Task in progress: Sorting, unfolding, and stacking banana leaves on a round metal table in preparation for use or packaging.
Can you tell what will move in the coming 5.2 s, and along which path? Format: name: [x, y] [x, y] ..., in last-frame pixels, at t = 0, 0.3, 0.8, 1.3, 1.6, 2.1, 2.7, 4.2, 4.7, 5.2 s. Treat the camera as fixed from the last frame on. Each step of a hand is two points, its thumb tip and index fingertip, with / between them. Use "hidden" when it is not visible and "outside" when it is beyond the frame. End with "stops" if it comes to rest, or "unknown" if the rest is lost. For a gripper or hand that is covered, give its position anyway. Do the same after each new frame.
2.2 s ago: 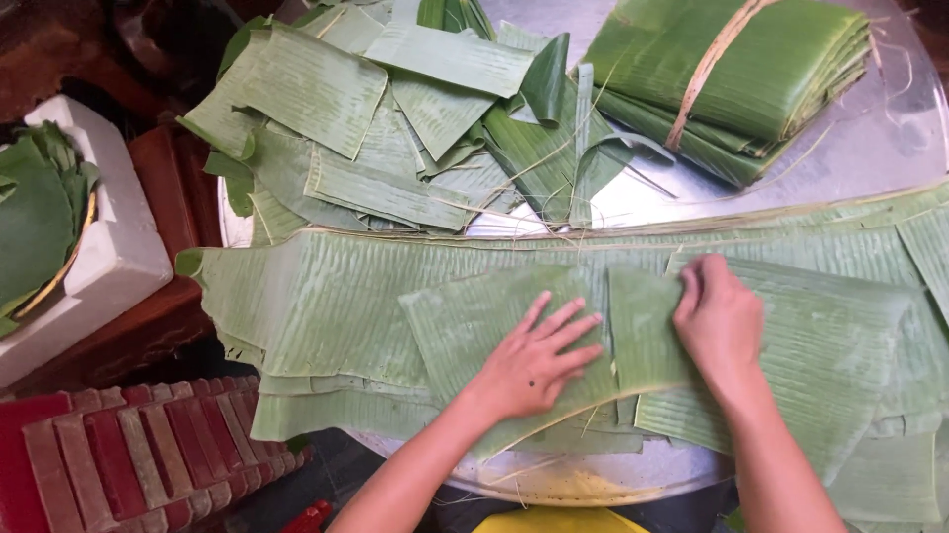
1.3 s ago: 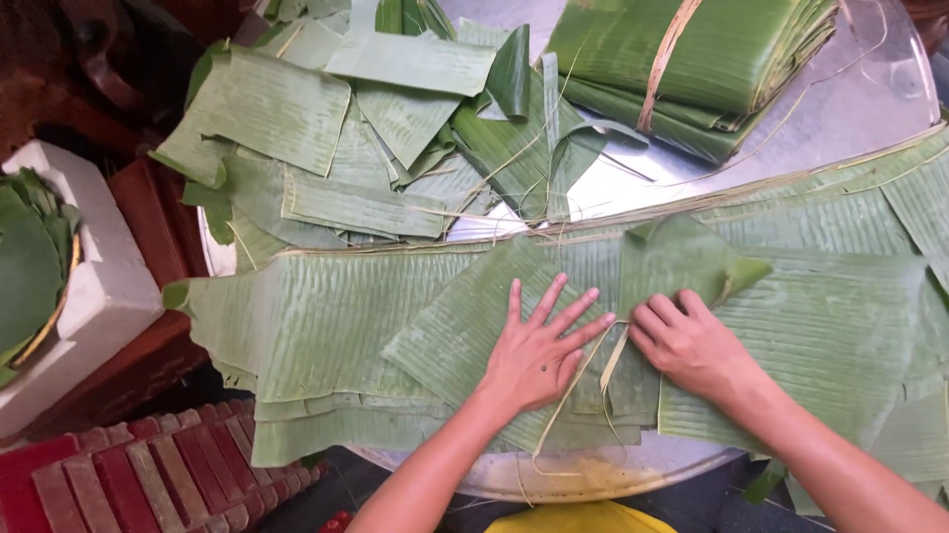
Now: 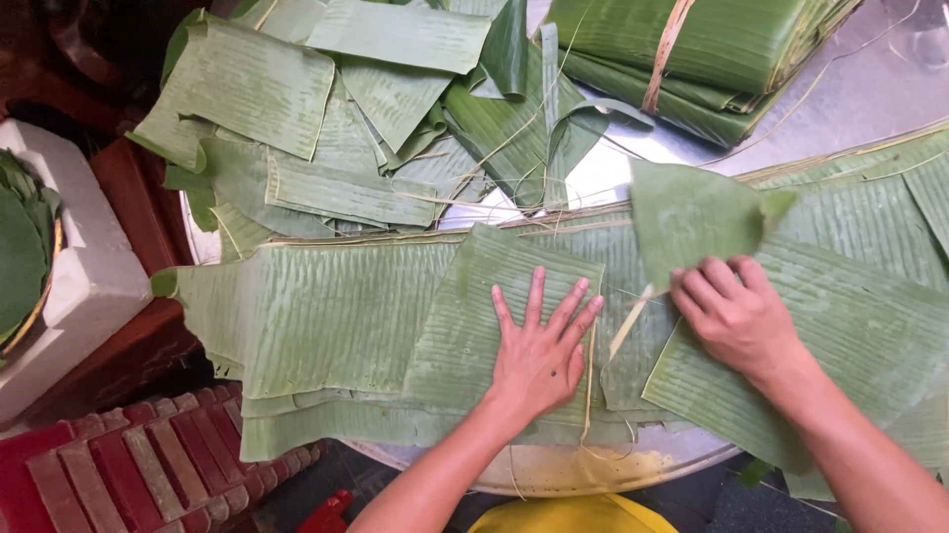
trapezoid banana leaf piece: [501, 329] [501, 329] [501, 329] [501, 329] [501, 329] [501, 329] [501, 329] [530, 440] [852, 367] [920, 421]
small triangular banana leaf piece: [694, 219] [742, 240] [747, 245] [649, 289] [542, 335] [507, 347] [504, 338] hidden hidden hidden
large rectangular banana leaf piece: [808, 348] [819, 370] [821, 378] [846, 381] [846, 381] [846, 381] [846, 381] outside [809, 365] [920, 413]
pale leaf rib strip: [630, 321] [654, 308] [655, 304] [681, 387] [655, 308] [657, 315] [854, 388] [854, 388] [854, 388] [796, 342]
left hand: [581, 350]/[600, 296] [584, 349]/[600, 297] [581, 372]/[595, 326] [572, 366]/[555, 319] [529, 358]/[450, 324] [583, 343]/[600, 298] [545, 363]/[554, 362] [377, 383]/[428, 396] unknown
right hand: [680, 276]/[689, 282] [727, 298]/[729, 303] [754, 301]/[744, 302] [691, 335]/[693, 335] [569, 457]/[552, 435] [653, 438]/[628, 440] [891, 99]/[946, 1] [762, 481]/[622, 305] outside outside

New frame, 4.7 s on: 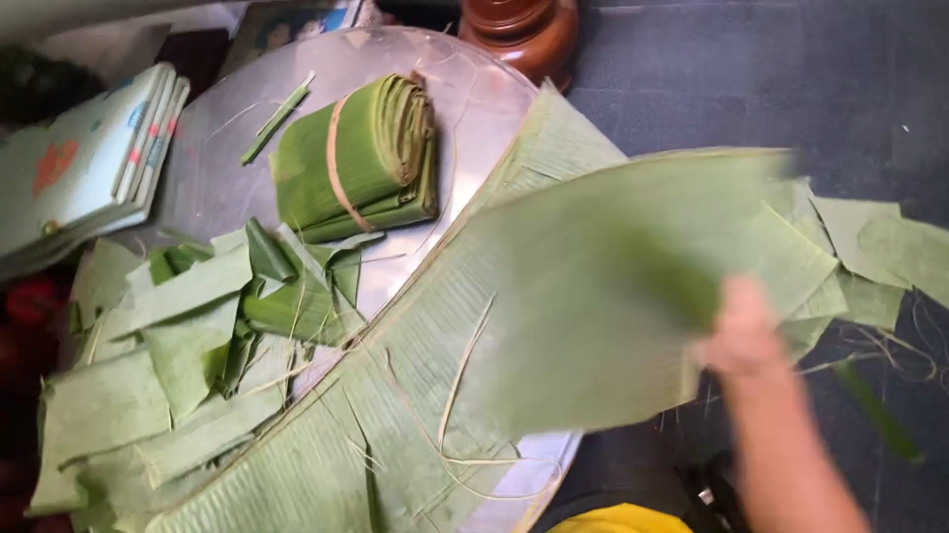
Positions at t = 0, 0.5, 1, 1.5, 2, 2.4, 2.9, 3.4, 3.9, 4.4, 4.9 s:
trapezoid banana leaf piece: [638, 281] [762, 262] hidden hidden hidden hidden hidden hidden hidden hidden hidden
large rectangular banana leaf piece: [608, 303] [758, 257] hidden hidden hidden hidden hidden hidden hidden hidden hidden
long banana leaf: [356, 459] [356, 459] [356, 459] [356, 459] outside outside outside outside outside outside outside
rounded banana leaf tip piece: hidden hidden hidden hidden hidden [427, 287] [483, 297] [513, 323] stops
pale leaf rib strip: [464, 370] [415, 360] [484, 514] hidden hidden hidden hidden hidden hidden hidden hidden
right hand: [731, 287]/[703, 271] [782, 261]/[803, 248] [544, 249]/[527, 229] [385, 377]/[377, 357] [354, 389]/[377, 386] outside [492, 385]/[454, 349] [484, 353]/[466, 310] [472, 352]/[451, 312] [478, 353]/[451, 320] [483, 337]/[458, 316]

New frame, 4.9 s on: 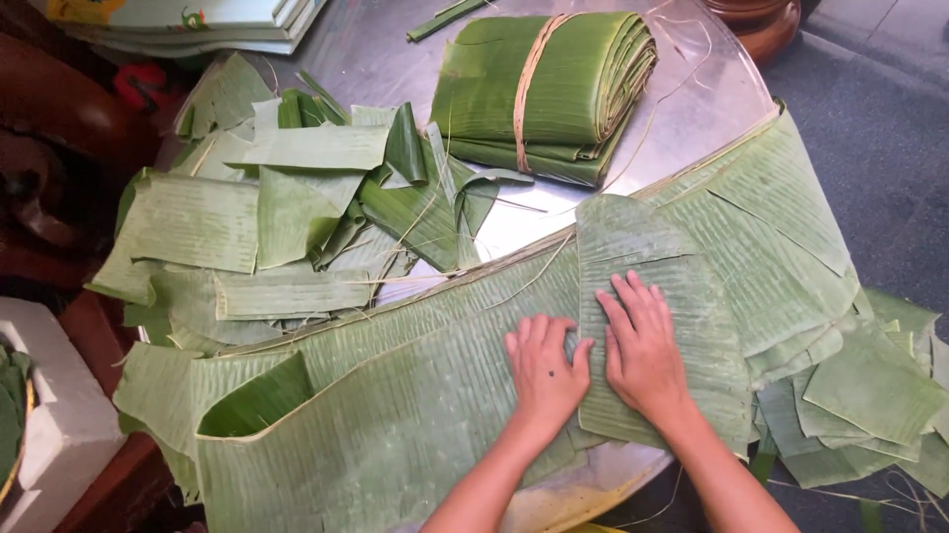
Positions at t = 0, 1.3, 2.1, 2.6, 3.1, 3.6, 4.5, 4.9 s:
long banana leaf: [378, 437] [390, 437] [452, 398] [407, 420] [445, 420] [455, 418] [501, 409] [493, 404]
rounded banana leaf tip piece: [660, 318] [660, 318] [678, 330] [710, 335] [865, 402] hidden hidden hidden
thin leaf fiber strand: hidden [526, 287] [526, 287] [509, 286] [626, 288] [641, 290] [626, 270] [450, 222]
left hand: [591, 347]/[574, 333] [552, 371]/[559, 357] [413, 355]/[406, 338] [409, 348]/[403, 342] [486, 321]/[480, 327] [600, 296]/[594, 299] [580, 266]/[595, 245] [409, 200]/[433, 191]
right hand: [608, 326]/[594, 294] [593, 359]/[581, 315] [616, 344]/[631, 287] [779, 326]/[786, 314] [867, 350]/[837, 338] [544, 390]/[578, 347] [561, 356]/[611, 311] [560, 356]/[611, 310]

